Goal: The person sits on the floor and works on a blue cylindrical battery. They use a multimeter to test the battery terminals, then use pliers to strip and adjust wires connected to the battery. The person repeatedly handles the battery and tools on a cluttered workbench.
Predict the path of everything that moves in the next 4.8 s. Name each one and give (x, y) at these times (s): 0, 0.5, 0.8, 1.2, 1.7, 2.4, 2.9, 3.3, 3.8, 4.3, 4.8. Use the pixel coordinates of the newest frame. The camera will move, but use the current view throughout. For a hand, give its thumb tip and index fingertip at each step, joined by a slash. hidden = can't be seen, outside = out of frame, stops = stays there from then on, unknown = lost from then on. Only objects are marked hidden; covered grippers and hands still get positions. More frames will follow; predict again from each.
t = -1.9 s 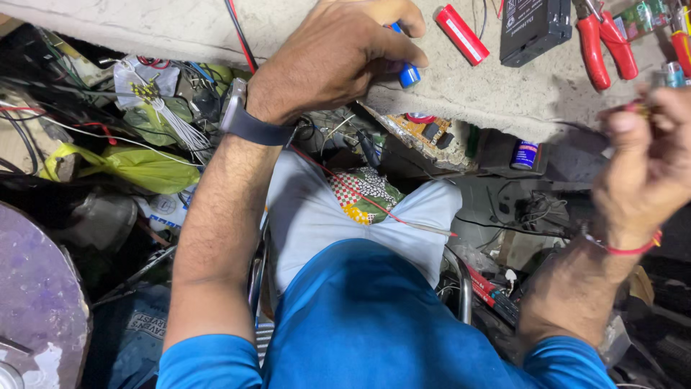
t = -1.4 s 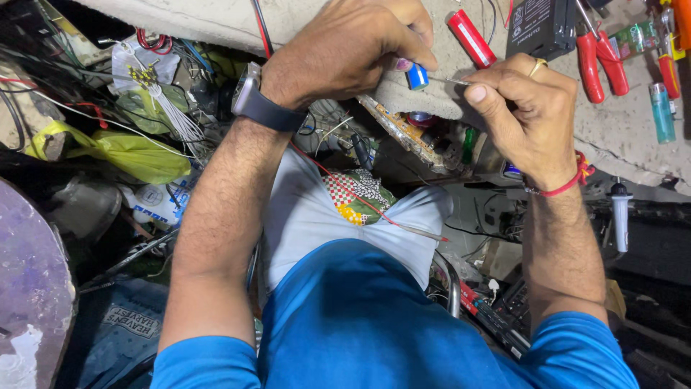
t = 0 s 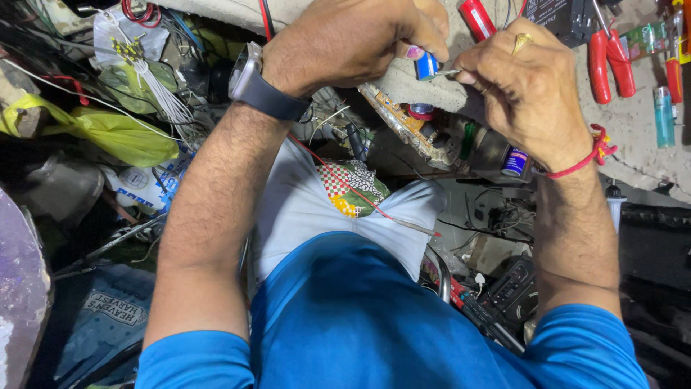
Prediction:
blue cylindrical battery: (424, 65) (425, 66) (426, 65) (427, 65) (426, 68) (428, 70) (428, 70) (422, 70) (417, 6) (414, 25) (413, 28)
red-handled screwdriver: (451, 72) (457, 74) (450, 75) (450, 75) (445, 77) (568, 46) (439, 133) (432, 120) (424, 173) (412, 177) (444, 154)
left hand: (408, 52)/(440, 53) (396, 45)/(441, 50) (398, 46)/(439, 48) (403, 49)/(439, 46) (405, 57)/(438, 46) (399, 54)/(432, 47) (410, 61)/(436, 46) (423, 63)/(428, 46) (417, 32)/(435, 1) (416, 50)/(440, 13) (414, 53)/(431, 19)
right hand: (475, 71)/(465, 72) (473, 78)/(466, 73) (470, 78)/(464, 75) (472, 83)/(464, 72) (478, 83)/(466, 76) (468, 103)/(462, 91) (426, 99)/(439, 83) (436, 99)/(445, 83) (415, 134)/(429, 129) (386, 164)/(396, 161) (494, 129)/(490, 124)

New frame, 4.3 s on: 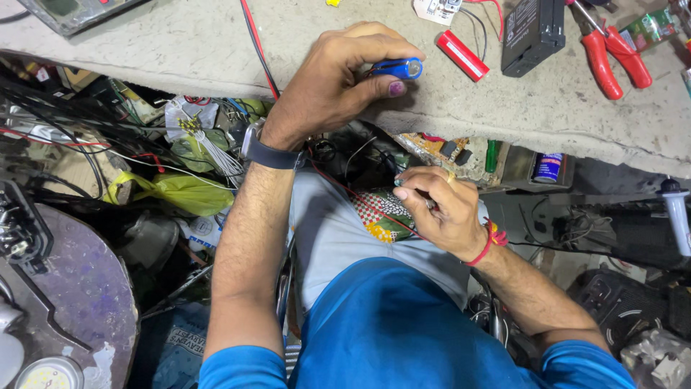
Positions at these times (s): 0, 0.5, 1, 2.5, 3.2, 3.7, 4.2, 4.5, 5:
blue cylindrical battery: (397, 69) (396, 72) (406, 68) (428, 57) (423, 57) (426, 58) (425, 59) (430, 67) (428, 77)
red-handled screwdriver: (428, 199) (470, 170) (438, 158) hidden hidden hidden hidden hidden (502, 103)
short red wire with metal tab: hidden hidden hidden (424, 85) (416, 85) (422, 82) (431, 91) (437, 99) (432, 108)
left hand: (405, 88)/(418, 55) (402, 91)/(410, 62) (409, 91)/(412, 60) (422, 71)/(443, 56) (415, 64)/(439, 50) (421, 63)/(440, 48) (429, 72)/(435, 46) (433, 81)/(438, 58) (430, 93)/(442, 64)
right hand: (401, 189)/(409, 186) (517, 139)/(512, 134) (485, 106)/(468, 105) (478, 72)/(490, 70) (450, 76)/(454, 66) (450, 76)/(452, 58) (445, 76)/(450, 55) (462, 70)/(465, 52) (453, 77)/(505, 42)

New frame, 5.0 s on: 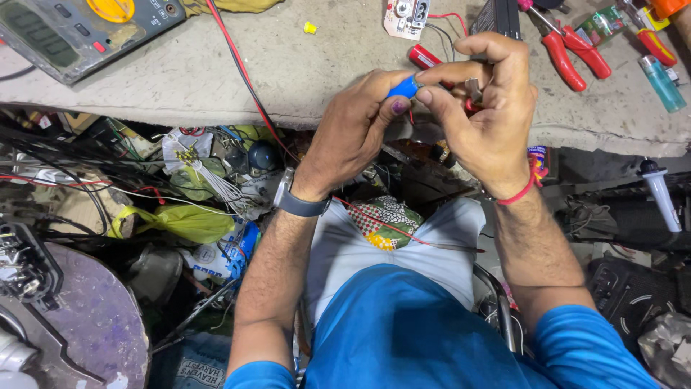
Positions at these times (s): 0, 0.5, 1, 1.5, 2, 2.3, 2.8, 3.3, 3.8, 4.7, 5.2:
blue cylindrical battery: (404, 88) (406, 98) (394, 94) (393, 92) (399, 94) (391, 89) (405, 88) (426, 80) (420, 82) (421, 81) (426, 78)
red-handled screwdriver: (472, 104) (460, 163) (455, 192) (492, 166) (529, 139) (559, 117) (627, 66) stops
short red wire with metal tab: (411, 116) (407, 126) (411, 109) (398, 114) (399, 115) (384, 112) hidden hidden hidden (400, 84) (406, 81)
left hand: (408, 102)/(415, 75) (402, 107)/(407, 87) (393, 102)/(407, 81) (386, 99)/(402, 76) (391, 99)/(408, 80) (414, 111)/(408, 71) (398, 97)/(391, 27) (407, 93)/(416, 67) (407, 88)/(410, 73) (407, 88)/(404, 76) (414, 88)/(409, 65)
right hand: (427, 86)/(468, 51) (475, 75)/(509, 71) (474, 147)/(481, 144) (537, 134)/(539, 134) (574, 181)/(559, 171) (624, 52)/(658, 40) (412, 102)/(414, 68) (424, 90)/(430, 66) (414, 93)/(419, 69) (417, 88)/(420, 69) (424, 84)/(426, 67)

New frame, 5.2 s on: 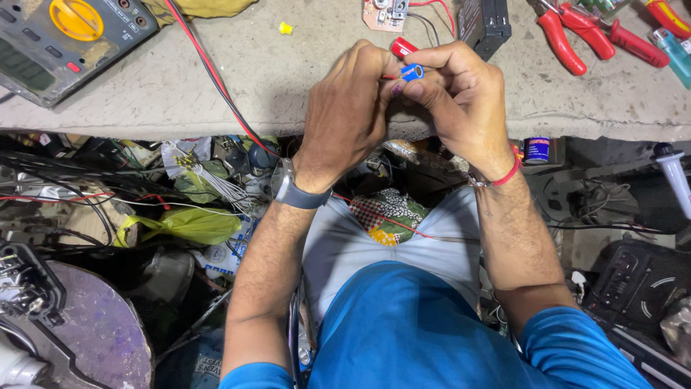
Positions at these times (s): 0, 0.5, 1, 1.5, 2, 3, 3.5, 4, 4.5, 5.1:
blue cylindrical battery: (411, 72) (404, 74) (409, 77) (406, 76) (391, 66) (377, 71) (361, 57) (349, 61) (348, 66) (351, 60)
red and yellow wire cutters: (669, 17) (669, 17) (669, 17) (669, 17) (669, 17) (620, 37) (597, 46) (599, 77) (400, 125) (406, 101)
short red wire with metal tab: (389, 78) hidden hidden hidden hidden (394, 58) (386, 44) (374, 86) (333, 102) (337, 101)
left hand: (399, 85)/(390, 61) (398, 89)/(391, 72) (405, 94)/(379, 75) (403, 94)/(379, 73) (380, 87)/(366, 76) (381, 81)/(362, 48) (374, 67)/(355, 48) (349, 54)/(362, 14) (336, 53)/(367, 36) (346, 55)/(369, 37)
right hand: (410, 78)/(412, 59) (408, 79)/(406, 57) (407, 74)/(406, 70) (402, 73)/(404, 67) (394, 88)/(405, 48) (666, 22)/(675, 12) (634, 86)/(667, 46) (529, 94)/(647, 19) (448, 133)/(366, 130) (465, 105)/(381, 112)

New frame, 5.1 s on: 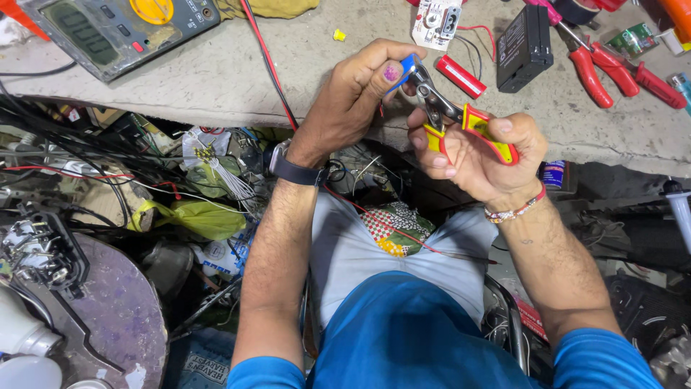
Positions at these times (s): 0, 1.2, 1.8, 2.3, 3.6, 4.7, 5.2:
blue cylindrical battery: (401, 73) (405, 68) (411, 77) (409, 75) (384, 62) (419, 94) (423, 91)
red and yellow wire cutters: (448, 117) (643, 71) stops
short red wire with metal tab: (381, 110) (388, 112) (393, 113) (397, 114) (425, 90) (431, 97) (488, 118)
left hand: (400, 68)/(418, 54) (399, 71)/(417, 46) (414, 81)/(424, 58) (405, 77)/(419, 57) (368, 41)/(371, 23) (424, 107)/(423, 86) (423, 102)/(417, 86)
right hand: (504, 126)/(418, 125) (500, 91)/(512, 89) (433, 77)/(438, 80) (448, 79)/(450, 77) (414, 97)/(429, 83) (443, 102)/(450, 102) (450, 111)/(452, 106)

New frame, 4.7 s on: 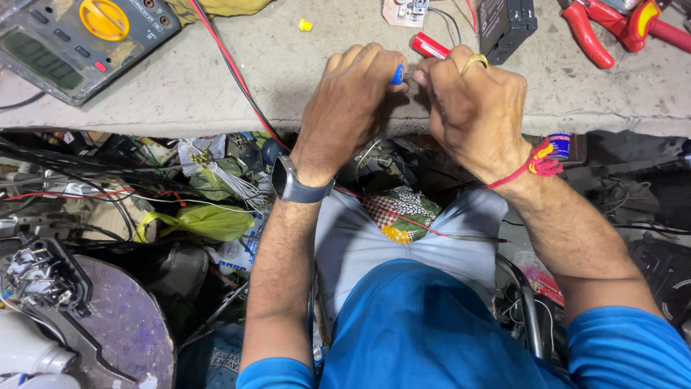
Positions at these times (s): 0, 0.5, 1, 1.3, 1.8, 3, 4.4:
blue cylindrical battery: (397, 75) (403, 70) (342, 51) (351, 49) (358, 64) (356, 58) (367, 75)
red needle-nose pliers: (589, 26) (589, 26) (589, 26) (589, 26) (589, 26) outside (422, 134)
short red wire with metal tab: (410, 77) (473, 92) (539, 109) (548, 86) (564, 45) stops
left hand: (404, 88)/(399, 66) (404, 82)/(395, 66) (348, 35)/(356, 20) (333, 42)/(349, 25) (347, 58)/(356, 45) (360, 61)/(362, 50) (373, 92)/(392, 67)
right hand: (424, 80)/(429, 80) (431, 90)/(432, 84) (557, 119)/(568, 109) (576, 31)/(601, 18) (410, 80)/(448, 56) (594, 21)/(616, 9) (447, 133)/(415, 166)

